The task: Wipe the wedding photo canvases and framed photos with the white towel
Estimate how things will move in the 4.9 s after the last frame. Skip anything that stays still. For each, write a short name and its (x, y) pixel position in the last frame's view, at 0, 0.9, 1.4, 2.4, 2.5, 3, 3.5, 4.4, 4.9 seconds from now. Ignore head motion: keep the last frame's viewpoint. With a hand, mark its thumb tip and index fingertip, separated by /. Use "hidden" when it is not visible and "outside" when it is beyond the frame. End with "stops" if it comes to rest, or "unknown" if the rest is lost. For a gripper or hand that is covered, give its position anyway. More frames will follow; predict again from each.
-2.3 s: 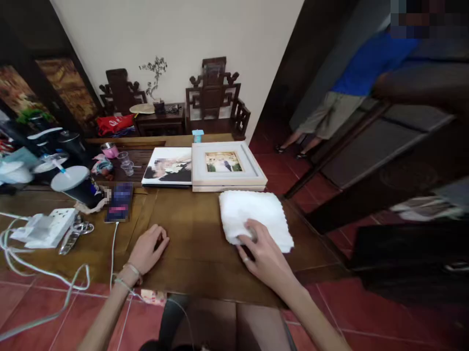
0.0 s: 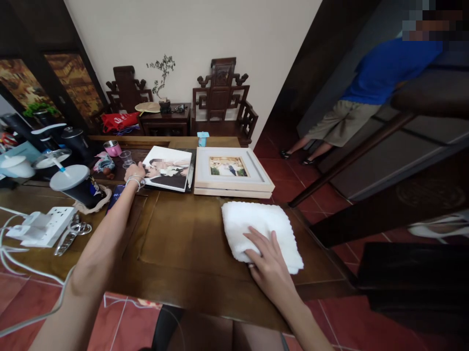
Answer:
white towel: (261, 234) (360, 261) (264, 261) (251, 243) (243, 230) (246, 250) (241, 218) (238, 213) (246, 277)
white wedding couple photo canvas: hidden (191, 254) (197, 251) (204, 248) (207, 249) (204, 246) (211, 243) stops
right hand: (261, 260)/(245, 257) (344, 280)/(351, 268) (264, 289)/(262, 305) (255, 273)/(237, 270) (250, 258)/(230, 252) (247, 283)/(228, 275) (241, 237)/(224, 230) (237, 230)/(223, 226) (250, 315)/(232, 315)

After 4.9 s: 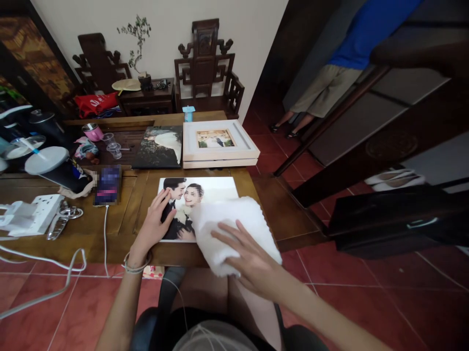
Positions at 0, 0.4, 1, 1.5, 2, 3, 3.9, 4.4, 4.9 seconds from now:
white towel: (234, 234) (224, 192) (220, 191) (229, 242) (224, 186) (212, 229) (209, 227) (193, 218) (198, 186)
left hand: (175, 210)/(175, 191) (175, 210)/(175, 192) (175, 210)/(175, 192) (175, 209)/(176, 192) (174, 209)/(176, 193) (170, 207)/(174, 192) (169, 207)/(174, 192) (156, 201)/(162, 189) (172, 208)/(175, 195)
right hand: (239, 263)/(223, 266) (217, 216)/(208, 213) (211, 214)/(203, 209) (228, 280)/(219, 280) (220, 204)/(211, 202) (204, 262)/(193, 256) (202, 263)/(190, 257) (186, 252)/(176, 247) (184, 204)/(178, 199)

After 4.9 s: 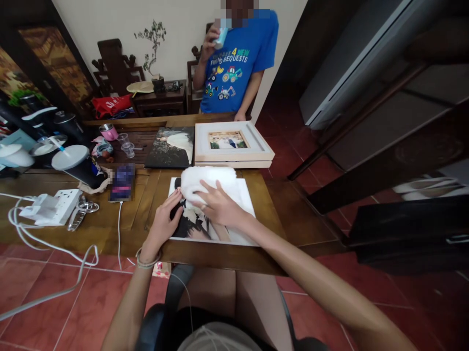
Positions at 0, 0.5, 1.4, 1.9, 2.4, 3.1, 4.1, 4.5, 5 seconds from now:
white towel: (210, 186) (239, 189) (243, 216) (240, 187) (244, 234) (244, 243) (233, 205) (240, 211) (227, 187)
right hand: (196, 203)/(189, 198) (229, 199)/(220, 198) (238, 246)/(230, 247) (232, 205)/(224, 204) (248, 266)/(238, 269) (247, 276)/(238, 280) (230, 227)/(219, 226) (231, 242)/(222, 240) (218, 206)/(207, 203)

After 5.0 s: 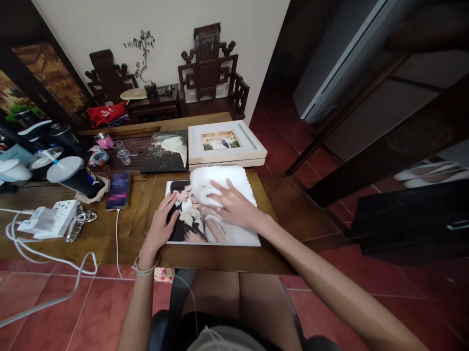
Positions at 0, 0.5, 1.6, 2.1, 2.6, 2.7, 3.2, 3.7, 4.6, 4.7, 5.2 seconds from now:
white towel: (221, 188) (225, 241) (206, 202) (210, 234) (187, 187) (193, 188) (237, 199) (240, 197) (232, 184) (235, 193) (241, 204)
left hand: (178, 211)/(181, 195) (178, 211)/(181, 195) (167, 207)/(171, 191) (171, 210)/(177, 195) (179, 211)/(184, 204) (179, 211)/(183, 203) (178, 212)/(183, 200) (179, 213)/(181, 196) stops
right hand: (214, 208)/(203, 205) (225, 279)/(212, 279) (193, 231)/(185, 224) (206, 281)/(209, 270) (188, 205)/(173, 200) (199, 207)/(181, 202) (244, 227)/(229, 231) (246, 220)/(227, 221) (238, 207)/(219, 207) (240, 217)/(223, 217) (256, 231)/(232, 236)

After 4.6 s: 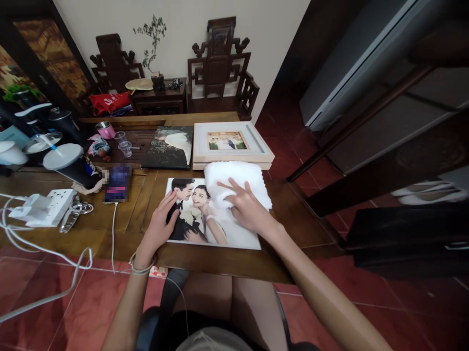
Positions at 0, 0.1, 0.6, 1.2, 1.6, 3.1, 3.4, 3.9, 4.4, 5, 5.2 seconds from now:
white towel: (237, 186) (239, 195) (244, 207) (250, 251) (239, 185) (227, 212) (222, 187) (213, 202) (217, 229) (205, 192) (199, 232)
left hand: (179, 210)/(183, 194) (179, 210)/(183, 194) (180, 210)/(183, 195) (179, 209)/(183, 195) (180, 209)/(183, 194) (179, 210)/(183, 194) (178, 210)/(182, 195) (178, 210)/(182, 194) (178, 209)/(183, 194) (170, 206)/(170, 188) (160, 208)/(161, 185)
right hand: (240, 210)/(221, 208) (242, 221)/(224, 219) (258, 236)/(233, 239) (262, 287)/(241, 292) (240, 202)/(221, 200) (234, 240)/(211, 239) (220, 209)/(204, 205) (213, 230)/(196, 227) (211, 258)/(198, 255) (196, 219)/(187, 214) (202, 266)/(189, 265)

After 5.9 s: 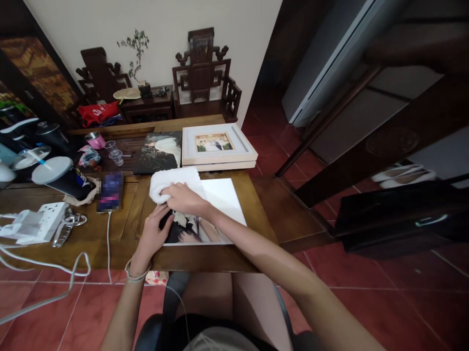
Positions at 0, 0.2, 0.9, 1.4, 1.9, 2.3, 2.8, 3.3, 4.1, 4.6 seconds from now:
white towel: (177, 184) (192, 185) (230, 212) (237, 230) (232, 197) (238, 221) (240, 223) (231, 197) (229, 197) (224, 190)
right hand: (174, 200)/(162, 203) (192, 204)/(179, 205) (242, 242)/(221, 244) (246, 267)/(226, 266) (232, 218)/(215, 212) (250, 253)/(226, 251) (242, 254)/(223, 248) (228, 218)/(215, 210) (228, 218)/(213, 211) (228, 201)/(212, 200)

